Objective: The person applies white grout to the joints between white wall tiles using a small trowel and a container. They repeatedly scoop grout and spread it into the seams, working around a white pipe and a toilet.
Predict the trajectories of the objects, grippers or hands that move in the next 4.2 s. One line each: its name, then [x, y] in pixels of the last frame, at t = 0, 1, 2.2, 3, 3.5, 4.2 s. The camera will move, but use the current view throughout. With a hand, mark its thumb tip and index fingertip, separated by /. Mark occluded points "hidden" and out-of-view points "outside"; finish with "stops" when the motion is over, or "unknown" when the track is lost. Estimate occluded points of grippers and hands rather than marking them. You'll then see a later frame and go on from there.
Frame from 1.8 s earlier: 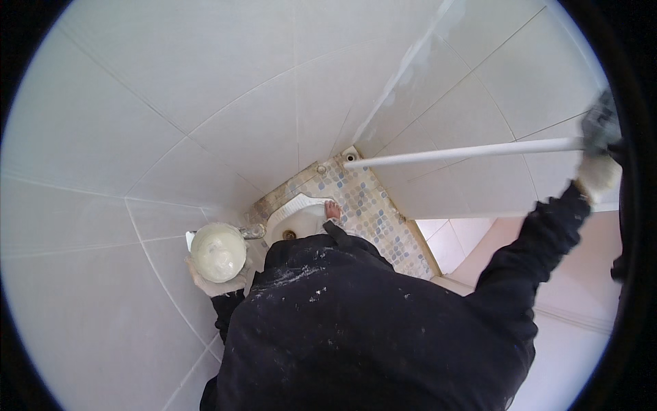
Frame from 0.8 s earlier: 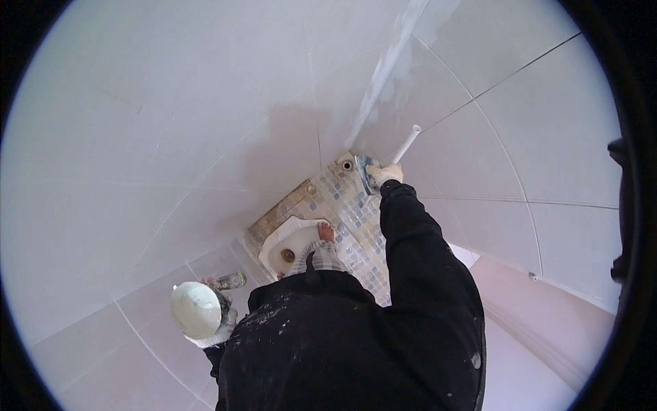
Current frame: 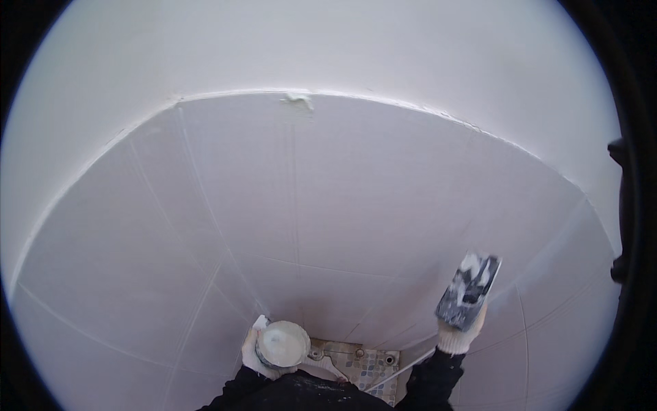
gray rectangular grout float: [468, 291] [410, 331] [553, 223] [555, 200] [562, 181] [559, 177]
green and white grout container with putty knife: [282, 345] outside [519, 299] [547, 237] [552, 218] [552, 211]
left hand: [250, 327]/[285, 326] outside/[302, 405] [515, 299]/[512, 294] [545, 236]/[544, 233] [551, 217]/[550, 216] [551, 209]/[550, 208]
right hand: [482, 298]/[475, 280] [407, 338]/[441, 315] [556, 220]/[557, 213] [555, 204]/[556, 201] [562, 181]/[563, 177] [559, 177]/[560, 174]

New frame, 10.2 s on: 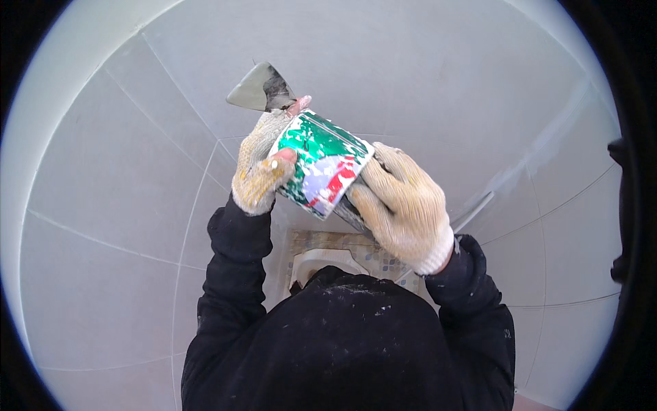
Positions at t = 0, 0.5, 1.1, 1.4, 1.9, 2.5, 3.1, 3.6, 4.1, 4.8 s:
gray rectangular grout float: [352, 211] [365, 160] [445, 79] [476, 73] [531, 63] [488, 130] [484, 111] [388, 162] [370, 141] [397, 152]
green and white grout container with putty knife: [321, 164] [299, 154] [361, 306] [370, 329] [359, 290] [370, 330] [343, 329] [327, 309] [319, 309] [319, 311]
left hand: [291, 150]/[303, 113] [257, 133]/[281, 126] [307, 293]/[331, 273] [319, 320]/[346, 306] [306, 263]/[335, 253] [326, 317]/[368, 301] [305, 314]/[338, 300] [287, 293]/[318, 287] [279, 293]/[314, 283] [281, 294]/[313, 287]
right hand: [353, 203]/[353, 173] [365, 180]/[352, 162] [448, 130]/[484, 70] [459, 126]/[486, 87] [526, 74]/[557, 51] [475, 131]/[505, 99] [474, 116]/[503, 82] [386, 161]/[402, 133] [363, 141]/[393, 131] [382, 164]/[396, 136]

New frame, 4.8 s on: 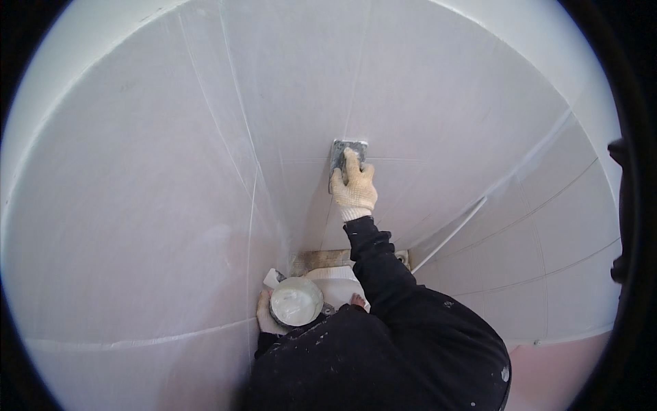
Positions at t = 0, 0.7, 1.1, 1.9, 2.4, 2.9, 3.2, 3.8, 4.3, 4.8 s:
gray rectangular grout float: [348, 163] [338, 179] [377, 24] [398, 232] [387, 286] [375, 253] [384, 230] [359, 241] [317, 203] [299, 189]
green and white grout container with putty knife: [296, 303] [299, 302] [299, 301] [312, 293] [329, 289] [265, 263] [284, 268] [275, 263] [369, 327] [357, 327]
left hand: [261, 290]/[288, 283] [263, 289]/[288, 277] [262, 292]/[290, 280] [273, 285]/[293, 273] [289, 272]/[307, 262] [222, 261]/[241, 248] [233, 260]/[245, 244] [238, 264]/[234, 252] [331, 328]/[336, 319] [326, 322]/[332, 315]
right hand: [336, 174]/[347, 151] [333, 176]/[353, 159] [375, 30]/outside [410, 219]/[393, 218] [404, 295]/[391, 257] [385, 247]/[358, 226] [387, 216]/[360, 201] [366, 257]/[339, 232] [337, 212]/[315, 202] [311, 207]/[291, 207]

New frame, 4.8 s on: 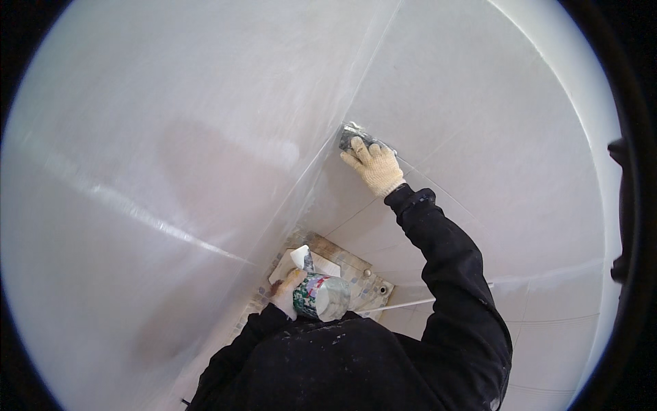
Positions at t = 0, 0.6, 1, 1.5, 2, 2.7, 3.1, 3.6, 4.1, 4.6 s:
gray rectangular grout float: [361, 143] [374, 126] [356, 133] [366, 163] [365, 165] [374, 174] [392, 178] [354, 174] [362, 161] [391, 205]
green and white grout container with putty knife: [320, 297] [320, 292] [308, 296] [303, 302] [308, 305] [302, 299] [302, 299] [304, 300] [298, 296] [299, 292]
left hand: [300, 270]/[310, 270] [300, 258]/[316, 265] [287, 261]/[306, 266] [277, 271]/[296, 272] [282, 273]/[300, 275] [276, 269]/[302, 273] [279, 268]/[302, 271] [279, 270]/[299, 271] [276, 269]/[298, 271] [271, 263]/[305, 270]
right hand: [361, 165]/[345, 152] [369, 151]/[355, 135] [369, 155]/[354, 142] [369, 186]/[354, 177] [372, 187]/[358, 179] [379, 198]/[361, 183] [393, 201]/[378, 191] [349, 201]/[335, 186] [341, 176]/[344, 159] [371, 223]/[372, 202]

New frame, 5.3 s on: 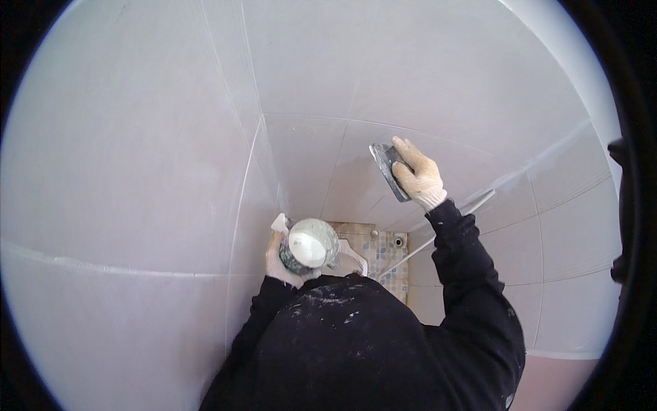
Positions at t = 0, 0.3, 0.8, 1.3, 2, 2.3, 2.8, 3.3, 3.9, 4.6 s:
gray rectangular grout float: [391, 172] [330, 157] [340, 138] [301, 114] [416, 187] [411, 214] [416, 204] [417, 200] [412, 210] [428, 215]
green and white grout container with putty knife: [309, 246] [309, 247] [305, 251] [306, 248] [303, 248] [322, 230] [356, 208] [378, 205] [372, 210] [380, 207]
left hand: [274, 229]/[304, 227] [273, 230]/[305, 227] [269, 235]/[300, 234] [271, 235]/[302, 230] [268, 233]/[300, 228] [283, 211]/[313, 204] [319, 192]/[338, 185] [347, 188]/[361, 191] [341, 190]/[357, 194] [345, 186]/[358, 185]
right hand: [393, 165]/[391, 142] [326, 180]/[316, 167] [331, 158]/[321, 139] [288, 139]/[279, 118] [433, 180]/[424, 168] [424, 209]/[409, 197] [427, 203]/[422, 177] [427, 198]/[421, 173] [424, 212]/[424, 185] [436, 208]/[437, 192]

